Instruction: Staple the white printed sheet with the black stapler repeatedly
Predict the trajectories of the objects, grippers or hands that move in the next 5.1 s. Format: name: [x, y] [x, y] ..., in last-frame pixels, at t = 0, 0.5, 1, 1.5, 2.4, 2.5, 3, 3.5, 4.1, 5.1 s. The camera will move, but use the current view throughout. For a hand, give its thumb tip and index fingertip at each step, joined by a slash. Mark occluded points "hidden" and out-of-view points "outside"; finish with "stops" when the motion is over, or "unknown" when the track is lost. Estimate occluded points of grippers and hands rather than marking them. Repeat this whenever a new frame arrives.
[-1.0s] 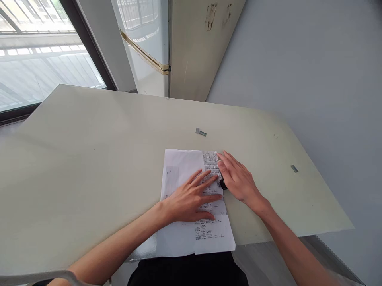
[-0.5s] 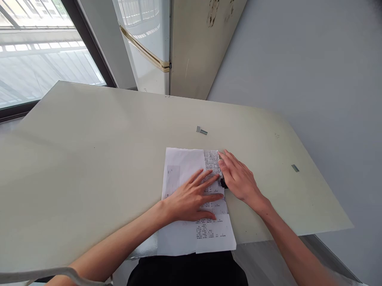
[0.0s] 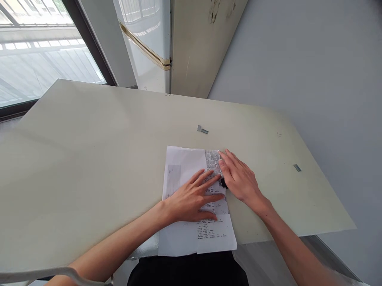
white printed sheet: [194, 200] [194, 200] [194, 200] [189, 196] [260, 161] [260, 158] [264, 161] stops
black stapler with red button: [233, 183] [241, 182] [239, 183] [245, 184] [293, 188] [293, 187] [278, 183] [211, 154] [201, 149] [202, 148]
left hand: [218, 220]/[224, 197] [219, 219]/[226, 198] [217, 216]/[226, 194] [179, 202]/[189, 177] [251, 163]/[250, 151] [255, 159]/[253, 148] [230, 161]/[231, 155] [180, 139]/[181, 143] [176, 136]/[177, 142] [154, 124]/[158, 129]
right hand: [221, 162]/[219, 152] [217, 165]/[214, 153] [232, 162]/[221, 153] [252, 190]/[250, 181] [299, 196]/[295, 192] [300, 196]/[296, 191] [286, 193]/[283, 187] [218, 156]/[215, 152] [218, 144]/[207, 144] [219, 145]/[208, 144]

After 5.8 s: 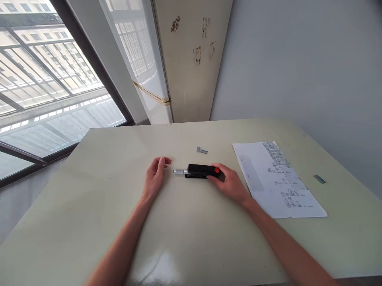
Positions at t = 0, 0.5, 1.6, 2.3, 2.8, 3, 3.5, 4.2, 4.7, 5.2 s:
black stapler with red button: [203, 172] [197, 180] [199, 174] [197, 177] [198, 176] [198, 176] [200, 171] [189, 162] [185, 155] [185, 155]
short strip of staples: hidden hidden hidden hidden hidden hidden hidden [169, 177] [173, 178] [182, 176]
left hand: [164, 158]/[169, 161] [162, 159]/[173, 162] [171, 167]/[175, 158] [177, 176]/[183, 165] [180, 179]/[188, 168] [181, 178]/[188, 168] [175, 167]/[177, 169] [168, 162]/[173, 168] [173, 166]/[182, 165] [175, 167]/[181, 165]
right hand: [208, 176]/[208, 169] [205, 178]/[202, 186] [205, 176]/[203, 174] [202, 182]/[203, 175] [201, 180]/[203, 174] [202, 180]/[203, 175] [203, 178]/[206, 170] [194, 168]/[195, 158] [180, 179]/[183, 175] [191, 179]/[190, 178]

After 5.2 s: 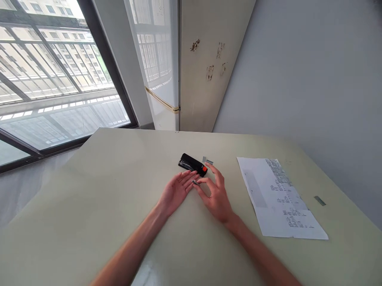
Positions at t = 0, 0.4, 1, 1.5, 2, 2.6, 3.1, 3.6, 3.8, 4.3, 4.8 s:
white printed sheet: [275, 195] [275, 195] [275, 195] [276, 192] [244, 230] [201, 233] [187, 229] [185, 228] [185, 228] [182, 229] [182, 219]
black stapler with red button: [193, 165] [193, 165] [193, 165] [193, 165] [193, 165] [193, 165] [193, 165] [194, 163] [194, 164] [223, 172] [239, 188]
short strip of staples: [195, 182] [303, 192] [322, 202] [323, 207] stops
left hand: [183, 173]/[190, 171] [183, 173]/[188, 170] [185, 172]/[189, 168] [187, 172]/[190, 170] [208, 193]/[208, 188] [191, 208]/[203, 197] [185, 211]/[187, 191] [182, 202]/[185, 188] [181, 202]/[185, 186] [179, 200]/[180, 187] [178, 193]/[176, 184]
right hand: [199, 186]/[198, 185] [301, 198]/[303, 199] [319, 210]/[324, 206] [284, 230]/[286, 211] [265, 282]/[264, 252] [249, 281]/[237, 261] [235, 194]/[228, 198] [200, 172]/[202, 164] [199, 170]/[200, 166] [229, 177]/[230, 179] [247, 193]/[241, 187]

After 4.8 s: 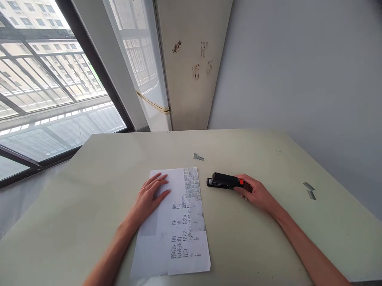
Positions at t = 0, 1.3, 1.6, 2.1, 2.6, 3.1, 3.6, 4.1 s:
white printed sheet: [173, 216] [176, 208] stops
long strip of staples: [200, 158] [200, 158] [200, 158] [200, 158] [200, 158] [200, 158] [202, 156] [202, 174]
left hand: [169, 191]/[168, 184] [194, 195]/[197, 174] [195, 194]/[197, 174] [213, 182]/[214, 178] [206, 180]/[207, 177] [202, 157]/[203, 155] [204, 159]/[206, 160] [206, 174]/[207, 174]
right hand: [235, 186]/[231, 181] [243, 176]/[232, 180] [242, 177]/[232, 179] [234, 185]/[230, 178] [238, 183]/[236, 177] stops

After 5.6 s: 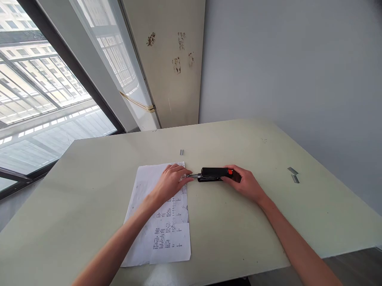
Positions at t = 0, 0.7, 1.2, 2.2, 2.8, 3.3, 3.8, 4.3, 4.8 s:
left hand: [194, 177]/[193, 175] [193, 179]/[198, 177] [196, 178]/[193, 176] [195, 175]/[196, 176] [194, 176]/[195, 176] [197, 178]/[195, 174] [196, 183]/[186, 182] [206, 185]/[199, 181] [207, 184]/[201, 181]

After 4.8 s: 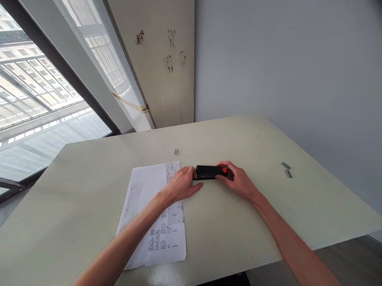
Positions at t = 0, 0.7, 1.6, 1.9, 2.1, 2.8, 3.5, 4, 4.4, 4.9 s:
white printed sheet: [152, 211] [153, 212] [162, 220] [159, 220] stops
black stapler with red button: [213, 172] [211, 176] [211, 190] [208, 190] [208, 191] [205, 192] stops
left hand: [201, 183]/[195, 180] [166, 165]/[162, 167] [178, 177]/[178, 173] [191, 229]/[195, 204] [195, 230]/[200, 204] [198, 225]/[203, 203] stops
right hand: [216, 175]/[216, 168] [216, 178]/[216, 173] [219, 191]/[216, 183] [210, 174]/[208, 172] [196, 171]/[194, 171] [192, 174]/[191, 172] stops

